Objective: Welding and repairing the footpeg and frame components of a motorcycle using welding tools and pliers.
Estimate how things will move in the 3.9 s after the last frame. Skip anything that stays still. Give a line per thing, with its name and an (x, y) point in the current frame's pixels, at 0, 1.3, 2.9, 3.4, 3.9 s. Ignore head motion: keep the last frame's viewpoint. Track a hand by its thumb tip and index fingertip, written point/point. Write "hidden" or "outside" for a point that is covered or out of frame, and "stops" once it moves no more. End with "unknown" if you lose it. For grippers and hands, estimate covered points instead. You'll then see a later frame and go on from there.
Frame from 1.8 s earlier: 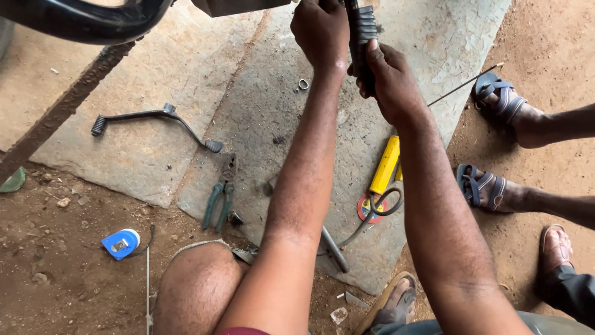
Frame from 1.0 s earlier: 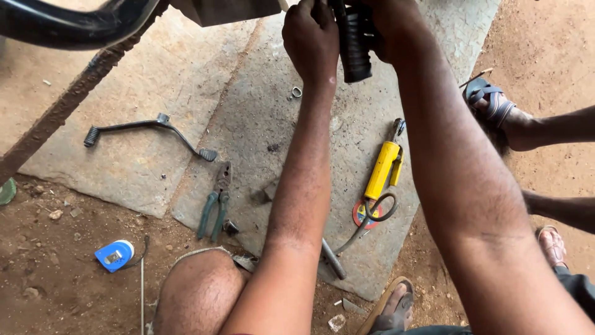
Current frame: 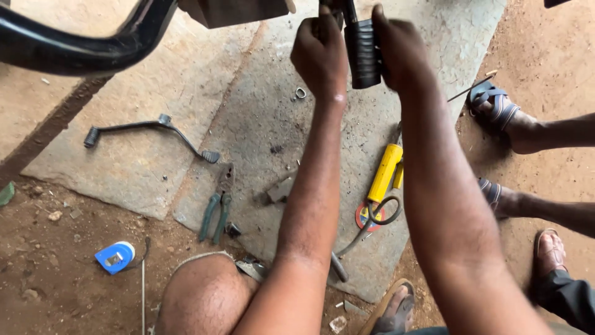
black gear shift lever: (163, 123) (163, 123) (370, 26) outside hidden
left hand: (328, 9)/(331, 24) (256, 116)/(242, 125) (305, 76)/(293, 72) (278, 4)/(264, 13) (280, 6)/(264, 18)
right hand: (377, 8)/(376, 35) (365, 144)/(361, 151) (435, 55)/(434, 56) unknown

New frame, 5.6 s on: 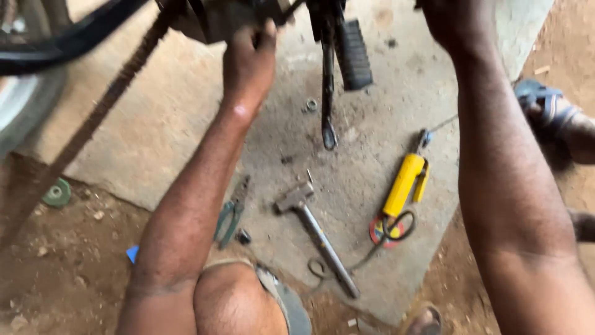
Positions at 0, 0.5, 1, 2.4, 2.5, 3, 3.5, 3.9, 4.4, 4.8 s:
black gear shift lever: (294, 6) (286, 18) hidden hidden (334, 66) stops
green-handled pliers: (234, 208) (234, 208) (234, 208) (234, 208) (234, 208) (234, 208) (262, 162) (445, 181) (411, 89) (420, 70)
left hand: (274, 23)/(271, 44) (269, 29)/(268, 50) (267, 29)/(246, 30) (330, 191)/(310, 183) (332, 267)/(310, 257) outside outside (384, 320)/(370, 307) (353, 106)/(349, 119) (362, 95)/(352, 106)

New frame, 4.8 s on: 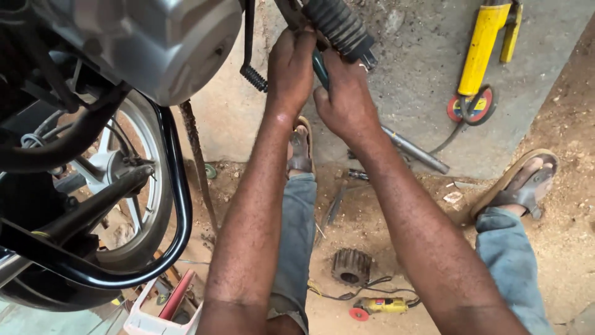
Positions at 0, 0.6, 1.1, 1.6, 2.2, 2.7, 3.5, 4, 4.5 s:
green-handled pliers: (310, 42) (309, 31) (321, 32) (408, 40) (387, 14) (395, 7) (393, 9) (394, 12) (395, 15)
left hand: (309, 28)/(312, 39) (322, 24)/(315, 29) (282, 5)/outside unknown
right hand: (326, 87)/(323, 56) (316, 90)/(310, 79) (342, 79)/(338, 57) (390, 76)/(385, 59) (356, 23)/(354, 2) (352, 31)/(355, 6) (355, 38)/(355, 7) (360, 37)/(359, 10) (364, 37)/(360, 13)

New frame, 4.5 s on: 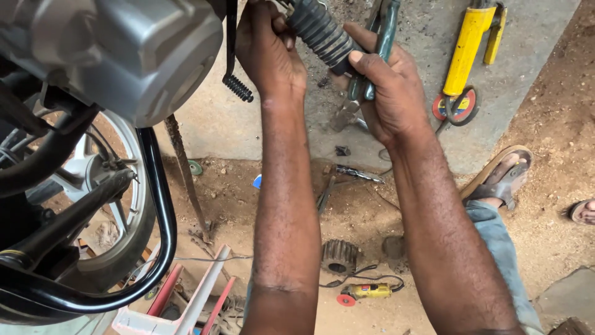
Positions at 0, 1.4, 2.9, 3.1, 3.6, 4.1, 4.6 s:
green-handled pliers: (384, 33) (374, 18) (388, 44) (348, 164) (364, 216) (371, 213) (410, 202)
left hand: outside/(266, 12) outside (335, 96)/(358, 69) (381, 165)/(391, 152) (382, 212)/(382, 213) (394, 217)/(391, 218) (404, 245)/(406, 219)
right hand: (354, 55)/(347, 27) (359, 69)/(352, 28) (385, 110)/(377, 86) (384, 187)/(377, 164) outside outside/(306, 12) (386, 214)/(382, 194)

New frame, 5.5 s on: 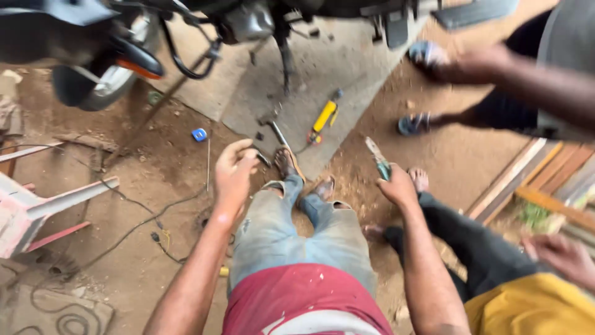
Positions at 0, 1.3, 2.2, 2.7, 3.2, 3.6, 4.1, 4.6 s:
green-handled pliers: (380, 162) (429, 62) (440, 67) (437, 63) (434, 62) (437, 61) (437, 53) (439, 49)
left hand: (251, 152)/(248, 140) (260, 132)/(249, 130) (260, 144)/(250, 140) (267, 149)/(258, 143) (268, 152)/(260, 147) (262, 159)/(254, 154) (279, 119)/(269, 114) (276, 127)/(267, 124)
right hand: (378, 179)/(386, 166) (433, 81)/(442, 56) (442, 84)/(454, 61) (441, 80)/(454, 55) (441, 79)/(452, 54) (441, 76)/(453, 50) (442, 69)/(454, 44) (446, 67)/(457, 41)

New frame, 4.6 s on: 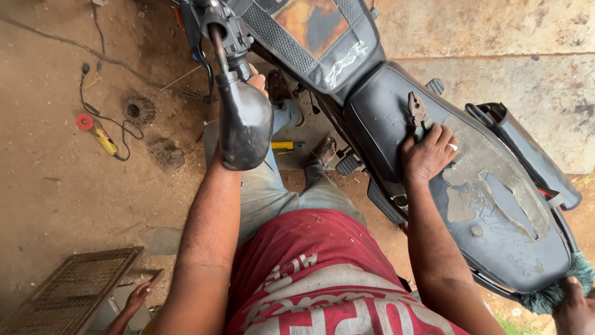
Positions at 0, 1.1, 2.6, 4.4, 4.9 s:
green-handled pliers: (418, 122) (430, 116) (313, 166) (276, 102) (260, 100)
left hand: (259, 82)/(253, 73) (235, 88)/(232, 80) outside (311, 50)/(306, 53) unknown
right hand: (413, 138)/(433, 126) (420, 130)/(441, 119) (297, 166)/(297, 167) (269, 107)/(280, 108) (302, 79)/(306, 79)

